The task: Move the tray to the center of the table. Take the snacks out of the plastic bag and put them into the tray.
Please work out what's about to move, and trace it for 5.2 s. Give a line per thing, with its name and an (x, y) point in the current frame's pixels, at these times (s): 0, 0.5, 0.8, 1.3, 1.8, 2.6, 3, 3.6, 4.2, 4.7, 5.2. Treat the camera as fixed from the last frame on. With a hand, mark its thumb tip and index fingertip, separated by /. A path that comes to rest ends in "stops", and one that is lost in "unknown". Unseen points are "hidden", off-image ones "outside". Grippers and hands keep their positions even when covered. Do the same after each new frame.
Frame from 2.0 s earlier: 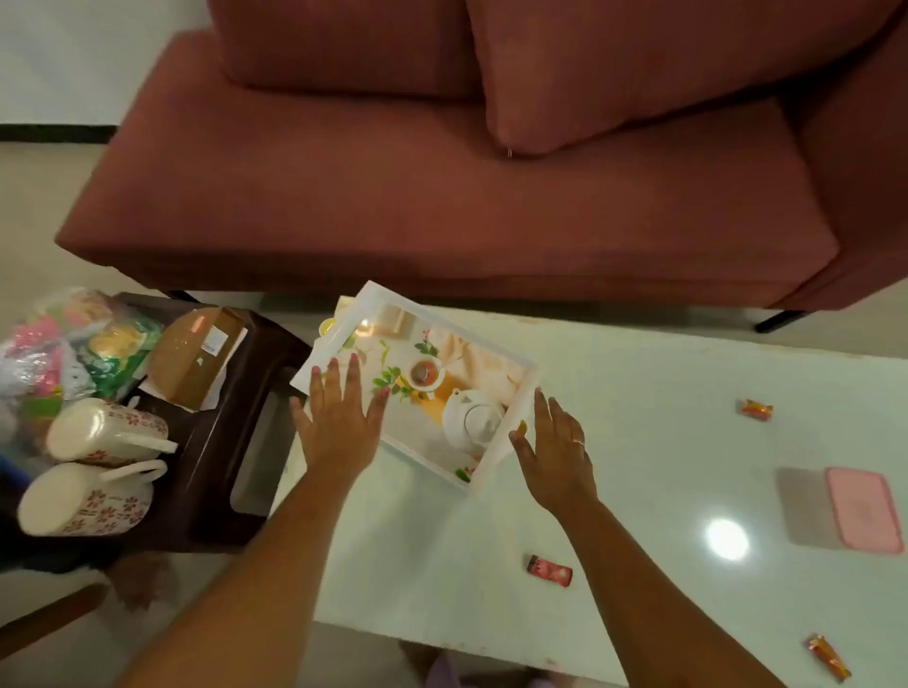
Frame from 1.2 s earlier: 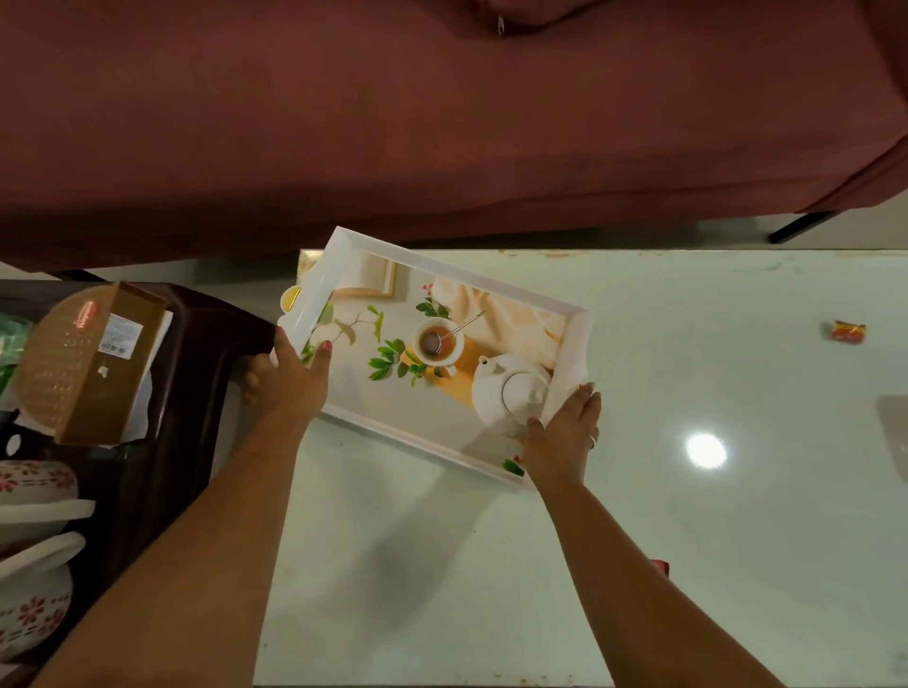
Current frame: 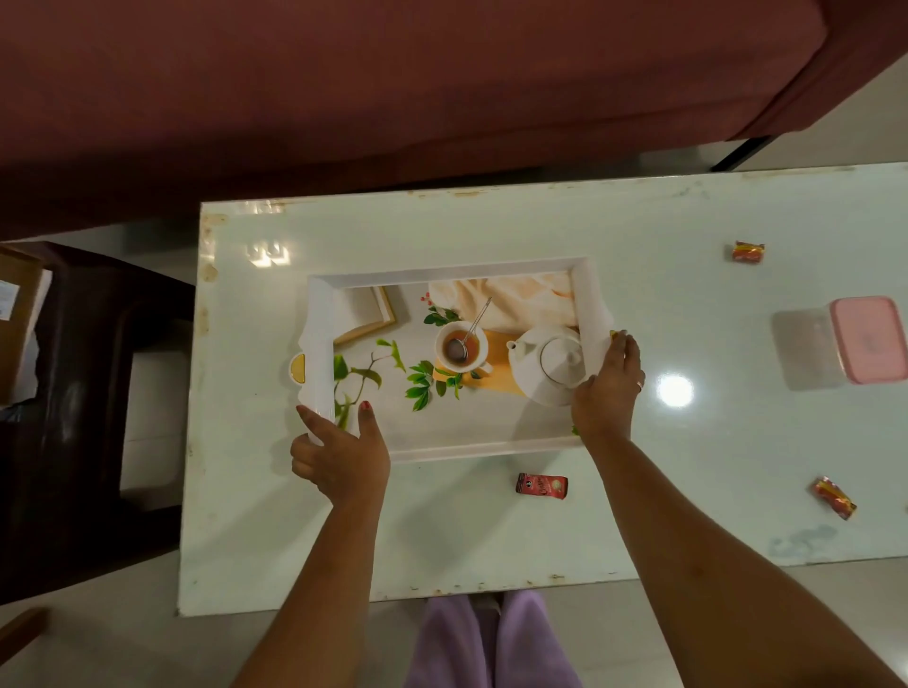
white printed serving tray: (454, 360) (430, 357) (409, 363) (432, 363) stops
clear zip bag with blue seal: outside outside outside outside outside outside outside (14, 286) (173, 448) (130, 500) (166, 500)
pink Tedhe Medhe snack packet: outside outside outside outside outside outside hidden hidden hidden (61, 512) (108, 500)
green Soya Sticks packet: outside outside outside outside outside outside hidden hidden hidden (116, 526) (145, 509)
left hand: (363, 406)/(298, 411) (326, 404)/(266, 411) (300, 411)/(242, 418) (218, 367)/(106, 323) outside outside outside outside (139, 423)/(144, 427) outside/(29, 351) (24, 340)/(78, 361)
right hand: (603, 387)/(625, 333) (573, 386)/(593, 330) (552, 393)/(571, 337) (362, 343)/(369, 262) outside outside outside (18, 316)/(85, 296) (49, 339)/(74, 321) (20, 371)/(5, 397) (30, 318)/(32, 313)

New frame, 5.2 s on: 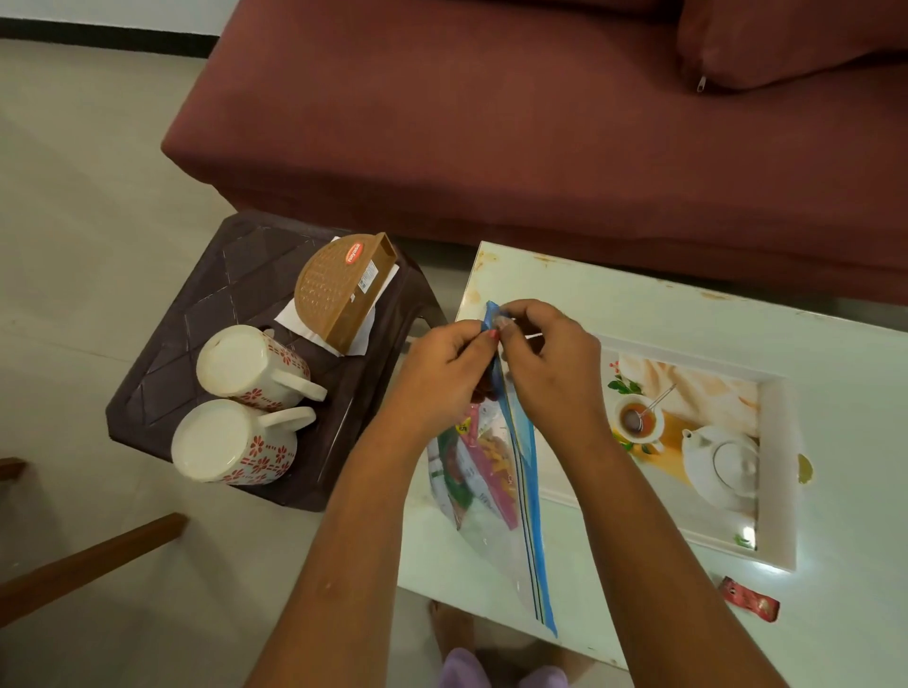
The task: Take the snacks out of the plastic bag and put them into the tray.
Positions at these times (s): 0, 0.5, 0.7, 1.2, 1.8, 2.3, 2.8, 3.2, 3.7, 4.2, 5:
clear zip bag with blue seal: (490, 475) (507, 480) (514, 483) (513, 473) (508, 468) (503, 444) (499, 420) (489, 389) (494, 350) (516, 357) (528, 368)
pink Tedhe Medhe snack packet: hidden hidden hidden hidden hidden hidden (507, 382) (482, 370) (478, 336) (482, 345) (693, 353)
pink Tedhe Medhe snack packet: (492, 461) (503, 470) (508, 473) (509, 473) (508, 489) (499, 479) (488, 454) (481, 435) (476, 392) (473, 394) (498, 395)
green Soya Sticks packet: (454, 475) (467, 493) (473, 495) (471, 494) hidden hidden hidden hidden (438, 374) hidden hidden
pink Tedhe Medhe snack packet: hidden hidden hidden hidden hidden hidden hidden (487, 392) (482, 357) hidden hidden
left hand: (492, 326)/(507, 351) (506, 301)/(494, 312) (512, 300)/(495, 306) (513, 347)/(506, 362) (517, 371)/(510, 391) (512, 390)/(501, 415) (501, 415)/(495, 440) (467, 386)/(457, 416) (443, 386)/(439, 422) (471, 368)/(468, 393) (564, 386)/(534, 390)
right hand: (504, 313)/(494, 308) (512, 314)/(503, 320) (524, 313)/(519, 322) (518, 337)/(520, 336) (517, 377)/(532, 395) (518, 405)/(530, 424) (509, 434)/(522, 461) (508, 425)/(526, 468) (593, 389)/(607, 393) (481, 387)/(486, 319) (695, 374)/(699, 347)

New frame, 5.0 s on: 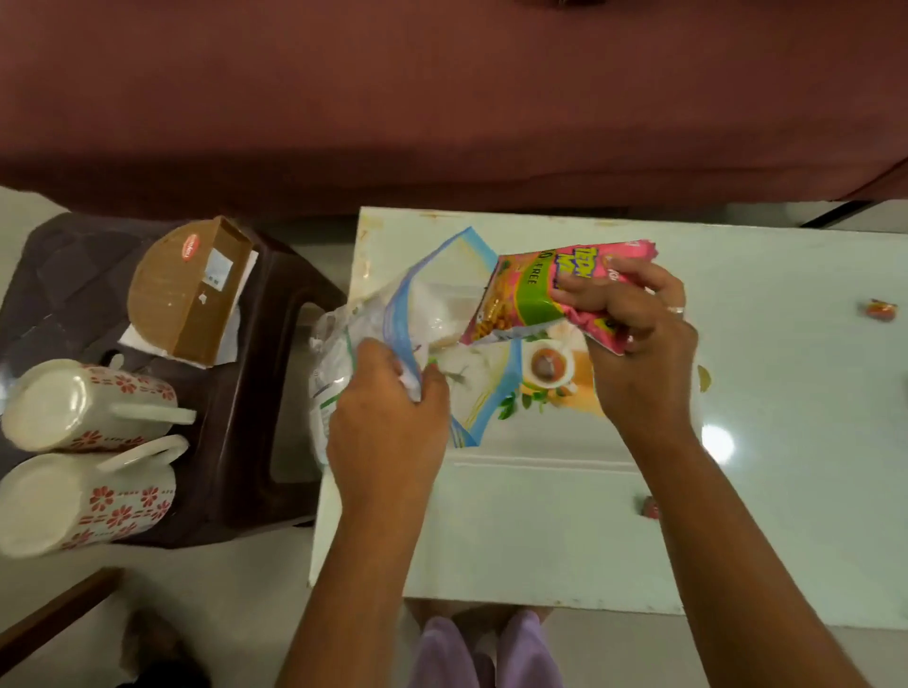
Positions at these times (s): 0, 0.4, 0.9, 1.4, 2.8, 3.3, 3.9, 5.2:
clear zip bag with blue seal: (411, 340) (416, 357) (416, 357) (416, 357) (421, 364) (436, 366) stops
pink Tedhe Medhe snack packet: (556, 294) (688, 319) (662, 331) (675, 314) (672, 322) stops
pink Tedhe Medhe snack packet: (388, 375) (403, 372) (403, 372) (403, 372) (401, 402) (577, 334) (709, 378) (684, 421)
left hand: (434, 355)/(404, 366) (622, 355)/(611, 336) (628, 394)/(622, 332) (633, 365)/(630, 307) (352, 362)/(330, 342) (488, 315)/(462, 264) (673, 373)/(673, 366) (644, 447)/(644, 404)
right hand: (568, 314)/(566, 285) (701, 349)/(697, 327) (717, 363)/(702, 340) (642, 355)/(659, 315) (406, 350)/(403, 341) (614, 325)/(609, 299) (773, 365)/(755, 390) (700, 424)/(703, 439)

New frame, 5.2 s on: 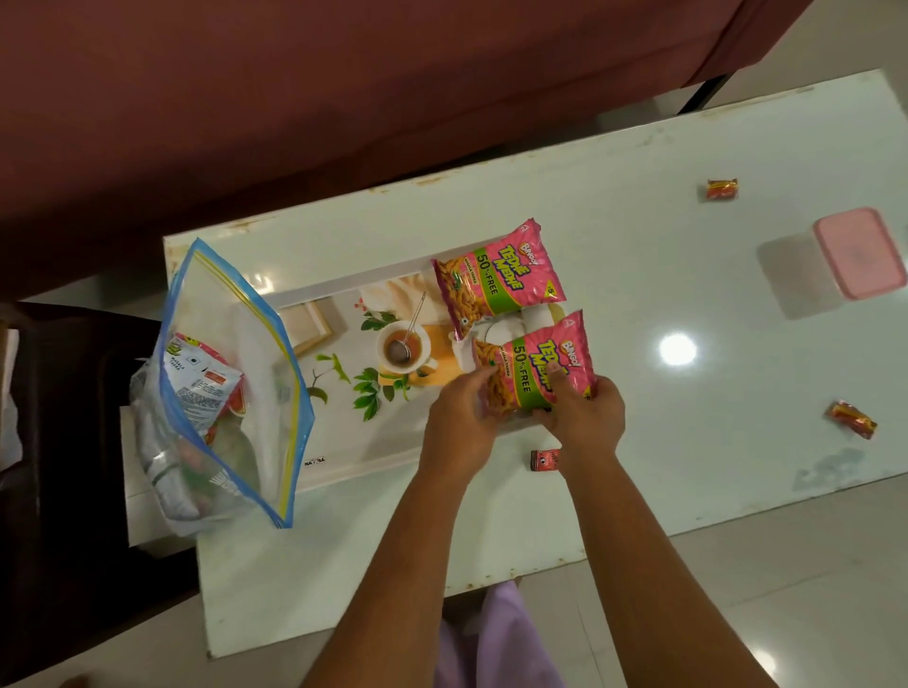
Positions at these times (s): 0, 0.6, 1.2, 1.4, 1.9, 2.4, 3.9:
clear zip bag with blue seal: (220, 404) (220, 404) (264, 388) (257, 398) (223, 379) (215, 406) (215, 406)
green Soya Sticks packet: (191, 468) (191, 468) (175, 468) (191, 463) (165, 391) (437, 315) (413, 284)
left hand: (501, 408)/(494, 362) (412, 336)/(428, 296) (154, 471)/(150, 442) (138, 473)/(140, 448) (128, 440)/(101, 422) (400, 358)/(374, 296) (417, 333)/(378, 304)
right hand: (553, 366)/(564, 379) (493, 312)/(509, 288) (168, 478)/(184, 400) (167, 471)/(190, 397) (231, 334)/(182, 279) (512, 306)/(498, 310) (449, 308)/(457, 312)

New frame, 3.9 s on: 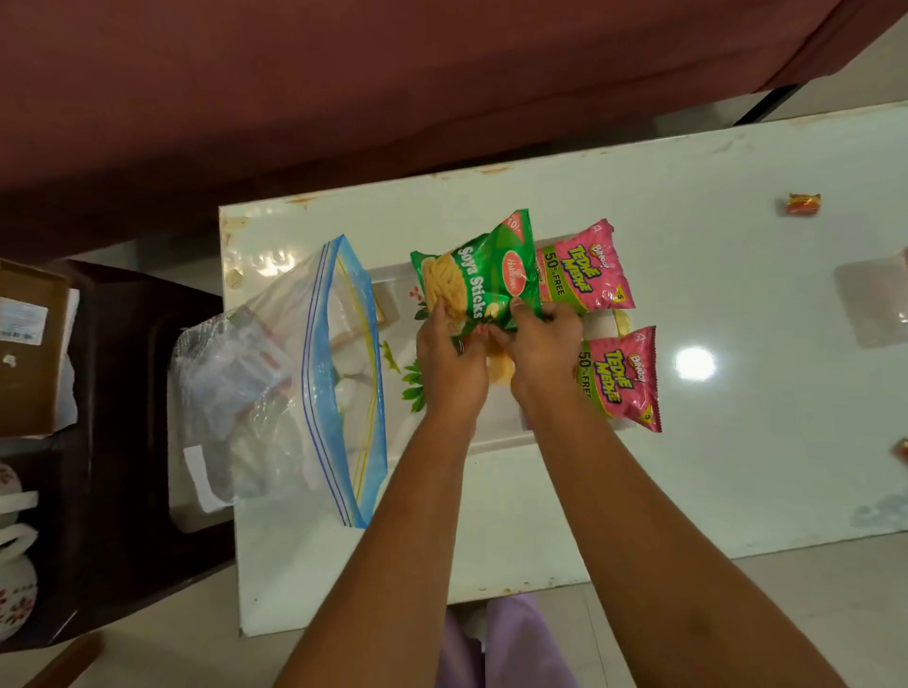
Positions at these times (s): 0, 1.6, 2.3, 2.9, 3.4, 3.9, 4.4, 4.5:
clear zip bag with blue seal: (281, 390) (327, 388) (338, 386) (263, 414) (287, 415) stops
pink Tedhe Medhe snack packet: (234, 369) hidden (282, 372) (465, 361) (524, 392) (514, 379) (530, 370) (524, 381)
left hand: (481, 329)/(440, 294) (203, 410)/(195, 392) (212, 410)/(234, 403) (302, 372)/(278, 302) (509, 441)/(488, 359) (532, 418)/(483, 354) (526, 406)/(483, 336) (498, 400)/(459, 329)

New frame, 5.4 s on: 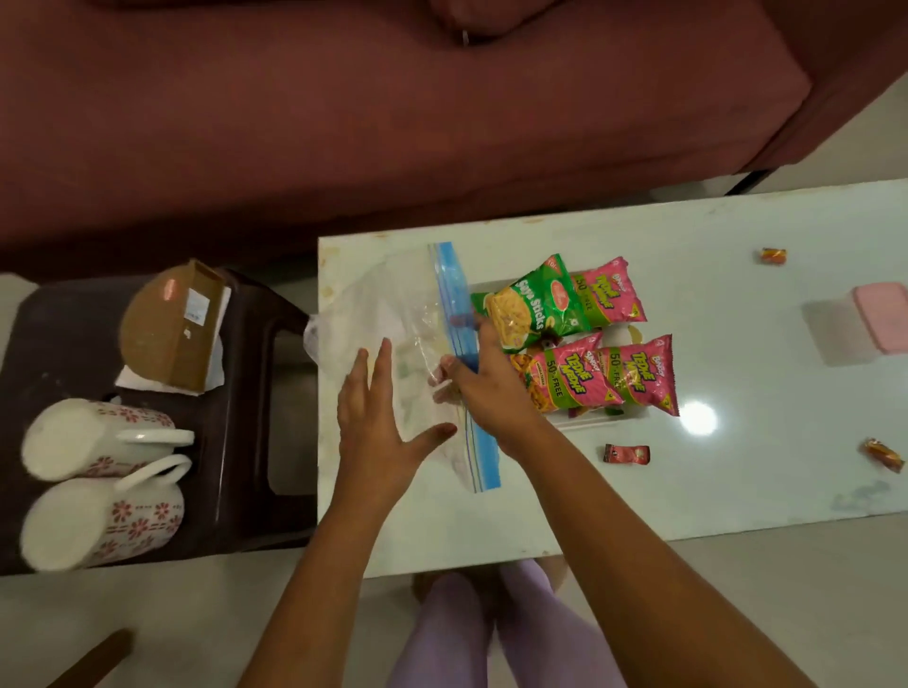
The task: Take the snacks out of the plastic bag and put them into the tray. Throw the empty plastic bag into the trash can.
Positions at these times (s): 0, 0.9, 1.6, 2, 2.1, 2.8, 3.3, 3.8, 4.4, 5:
clear zip bag with blue seal: (411, 362) hidden hidden hidden hidden hidden outside outside outside outside

